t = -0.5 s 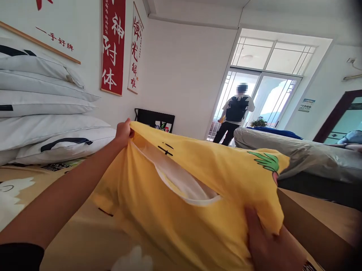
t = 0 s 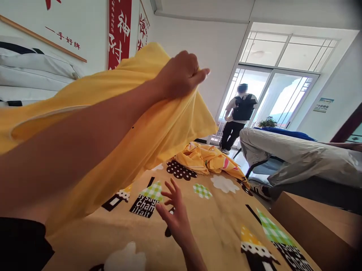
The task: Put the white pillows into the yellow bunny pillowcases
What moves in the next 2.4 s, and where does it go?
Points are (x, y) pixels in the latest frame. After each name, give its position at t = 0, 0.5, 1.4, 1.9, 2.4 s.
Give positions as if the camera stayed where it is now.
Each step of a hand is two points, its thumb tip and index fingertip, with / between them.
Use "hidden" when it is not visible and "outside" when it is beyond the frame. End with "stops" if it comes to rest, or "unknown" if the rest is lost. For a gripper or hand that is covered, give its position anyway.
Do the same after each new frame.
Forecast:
yellow bunny pillowcase: (124, 128) (123, 210) (140, 210) (155, 226) (150, 217)
white pillow: (150, 175) (131, 172) (147, 155) (163, 183) (150, 184)
left hand: (202, 64)/(182, 78) (171, 196)/(167, 195) (132, 146)/(132, 147) (150, 171)/(152, 172) (179, 217)/(179, 214)
right hand: (156, 207)/(165, 184) (187, 243)/(182, 238) (221, 211)/(225, 223) (238, 214)/(235, 203) (201, 208)/(197, 200)

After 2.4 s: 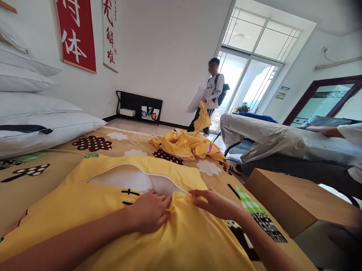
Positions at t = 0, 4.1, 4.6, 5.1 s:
yellow bunny pillowcase: (136, 218) (158, 189) (154, 203) (147, 205)
white pillow: (133, 181) (157, 179) (153, 184) (152, 186)
right hand: (191, 198)/(186, 189) (206, 171)/(198, 169) (200, 168)/(199, 174) (207, 163)/(206, 163)

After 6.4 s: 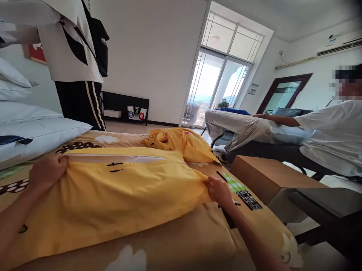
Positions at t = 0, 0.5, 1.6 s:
yellow bunny pillowcase: (122, 192) (133, 199) (149, 183)
white pillow: (116, 160) (135, 170) (158, 181)
left hand: (66, 158)/(64, 166) (116, 179)/(115, 175) (177, 212)/(172, 217)
right hand: (206, 183)/(205, 187) (179, 173)/(177, 166) (199, 214)/(203, 210)

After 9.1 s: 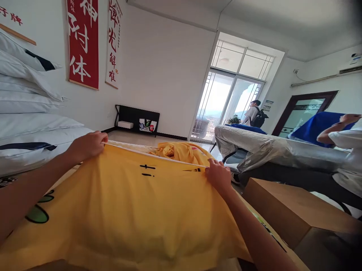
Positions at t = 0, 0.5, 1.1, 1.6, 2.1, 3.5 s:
yellow bunny pillowcase: (144, 203) (146, 221) (150, 218) (152, 199) (155, 196) (159, 203)
white pillow: (147, 151) (153, 180) (152, 180) (161, 180) (163, 184) (167, 183)
left hand: (100, 146)/(104, 147) (116, 188)/(115, 179) (116, 176)/(118, 171) (161, 183)/(156, 190) (161, 188)/(153, 196) (159, 185)/(153, 189)
right hand: (209, 168)/(208, 164) (190, 198)/(197, 188) (195, 187)/(199, 179) (167, 185)/(172, 194) (184, 179)/(187, 190) (200, 184)/(198, 188)

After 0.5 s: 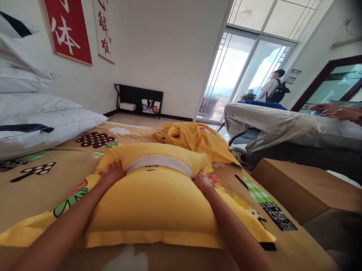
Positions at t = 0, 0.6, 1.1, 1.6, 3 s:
yellow bunny pillowcase: (153, 199) (156, 197) (157, 180) (160, 178) (165, 184)
white pillow: (158, 162) (156, 162) (166, 162) (169, 166) (173, 165)
left hand: (122, 169)/(119, 161) (119, 158)/(121, 153) (167, 165)/(161, 172) (166, 170)/(158, 177) (165, 167)/(159, 171)
right hand: (197, 178)/(204, 169) (203, 168)/(208, 160) (174, 167)/(179, 175) (192, 161)/(195, 171) (209, 165)/(207, 169)

